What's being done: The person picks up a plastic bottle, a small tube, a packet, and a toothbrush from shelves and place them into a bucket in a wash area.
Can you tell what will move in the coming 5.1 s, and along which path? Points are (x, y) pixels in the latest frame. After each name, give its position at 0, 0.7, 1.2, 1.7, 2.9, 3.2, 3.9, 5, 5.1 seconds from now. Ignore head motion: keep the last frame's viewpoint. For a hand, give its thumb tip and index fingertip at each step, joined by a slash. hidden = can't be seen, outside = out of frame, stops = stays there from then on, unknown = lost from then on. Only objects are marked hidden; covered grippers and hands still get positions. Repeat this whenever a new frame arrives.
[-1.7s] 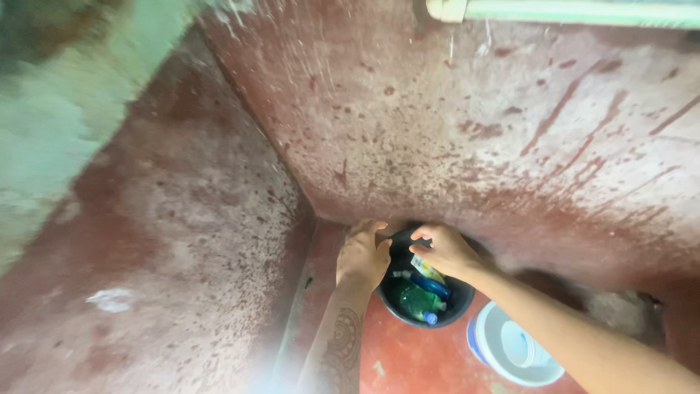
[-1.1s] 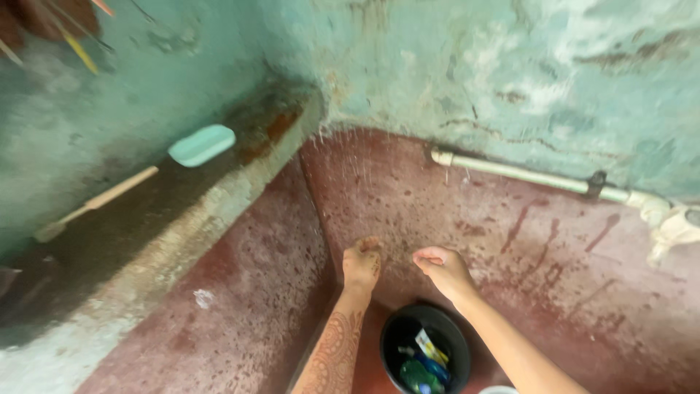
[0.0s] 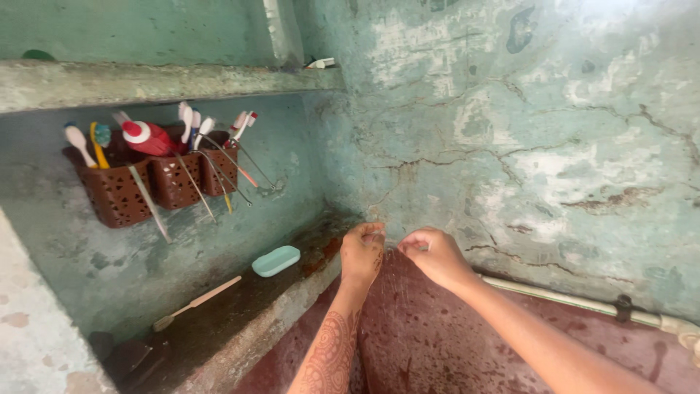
clear plastic bottle with red cap: (283, 24) (283, 24) (283, 24) (283, 24) outside outside outside outside outside
left hand: (380, 234)/(379, 227) (327, 179)/(324, 164) (264, 108)/(263, 81) (199, 21)/outside outside outside outside outside outside
right hand: (402, 247)/(403, 248) (365, 184)/(365, 181) (320, 86)/(318, 78) (313, 30)/(303, 29) (253, 25)/outside (253, 28)/outside (261, 40)/(295, 20) outside outside

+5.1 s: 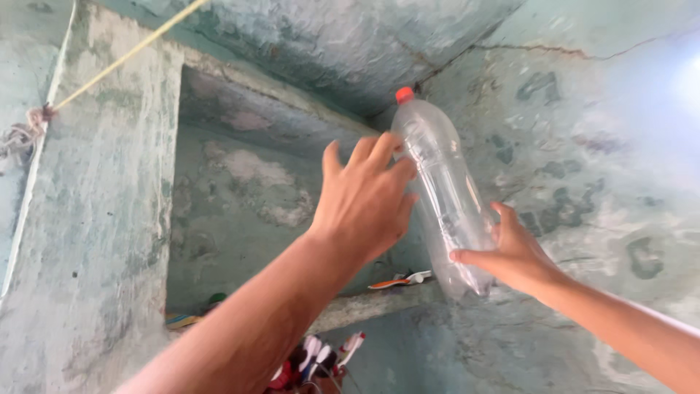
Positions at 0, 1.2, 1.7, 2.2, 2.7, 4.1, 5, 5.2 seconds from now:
clear plastic bottle with red cap: (443, 194) (606, 364) outside outside outside outside outside outside
left hand: (404, 196)/(401, 171) outside/(518, 380) outside outside outside outside outside outside
right hand: (452, 256)/(498, 200) outside outside outside outside outside outside outside

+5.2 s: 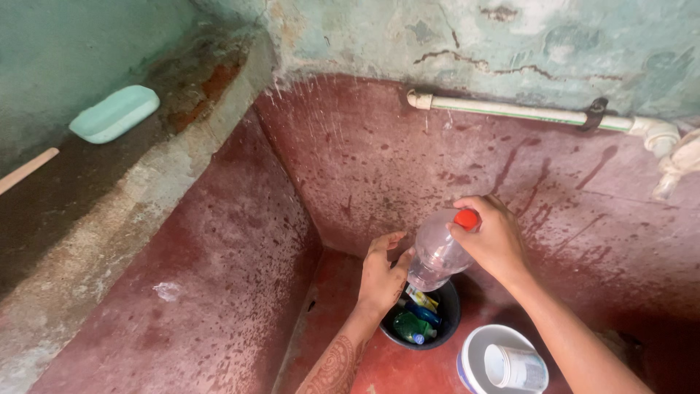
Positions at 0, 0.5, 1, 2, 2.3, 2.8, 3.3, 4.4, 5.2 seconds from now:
clear plastic bottle with red cap: (440, 250) (428, 243) (428, 277) (434, 295) (430, 304) (427, 302) (429, 302) (416, 293) (391, 296)
left hand: (411, 250)/(401, 232) (401, 253)/(396, 243) (395, 282)/(389, 271) (389, 294)/(386, 287) (392, 293)/(390, 286) (388, 287)/(387, 283) (388, 268)/(387, 264) (387, 267)/(385, 264) (388, 260)/(387, 256)
right hand: (452, 228)/(459, 206) (436, 231)/(441, 213) (437, 263)/(438, 248) (443, 293)/(446, 292) (437, 311)/(441, 307) (440, 319)/(441, 315) (440, 312)/(441, 310) (430, 304)/(432, 299) (430, 284)/(431, 280)

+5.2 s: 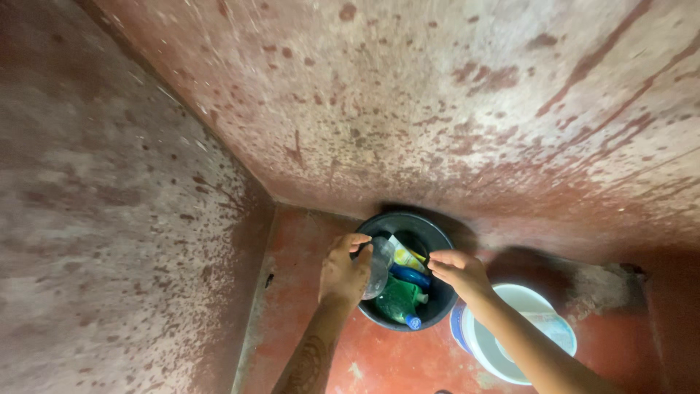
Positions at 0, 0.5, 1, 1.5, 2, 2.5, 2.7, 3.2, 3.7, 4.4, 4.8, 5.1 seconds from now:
left hand: (368, 246)/(366, 237) (406, 230)/(402, 217) (398, 246)/(387, 208) unknown
right hand: (434, 265)/(432, 256) (483, 239)/(470, 231) (617, 297)/(572, 262) unknown

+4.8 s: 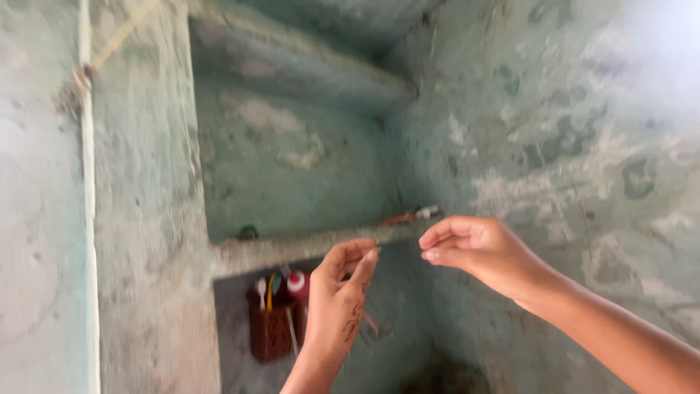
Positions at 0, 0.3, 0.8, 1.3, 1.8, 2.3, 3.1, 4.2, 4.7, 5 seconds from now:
left hand: (372, 252)/(373, 243) (358, 184)/(355, 168) (345, 161)/(352, 147) (317, 139)/(324, 131) (283, 110)/(296, 94) (282, 122)/(288, 113) (248, 125)/(258, 113) (222, 154)/(226, 146) (222, 151)/(225, 146) (218, 159)/(220, 147)
right hand: (432, 252)/(425, 243) (415, 169)/(408, 163) (451, 148)/(444, 144) (419, 136)/(405, 137) (384, 125)/(376, 122) (374, 120)/(363, 115) (333, 142)/(323, 141) (226, 231)/(224, 233) (218, 242)/(231, 230) (212, 235)/(216, 227)

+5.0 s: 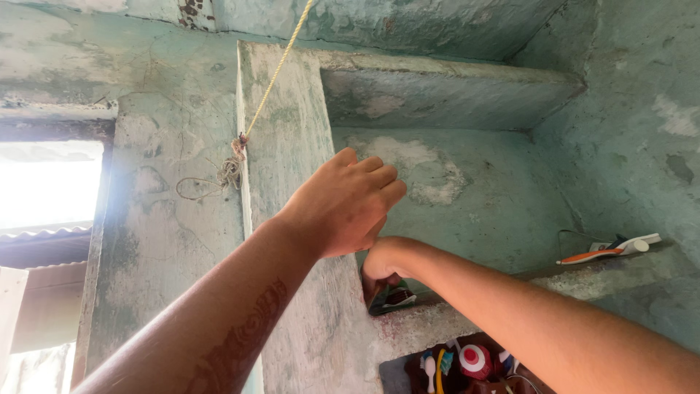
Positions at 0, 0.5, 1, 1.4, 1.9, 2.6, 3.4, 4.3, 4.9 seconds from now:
small yellow-orange tube with blue band: (377, 302) (397, 242) (547, 191) (670, 169) outside outside hidden hidden hidden
left hand: (375, 217)/(376, 203) (383, 193)/(381, 186) (432, 219)/(451, 199) (567, 243)/(634, 182) (612, 274)/(589, 227) outside unknown
right hand: (364, 298)/(367, 288) (406, 229)/(406, 221) (568, 178)/(554, 163) outside/(679, 131) outside outside unknown

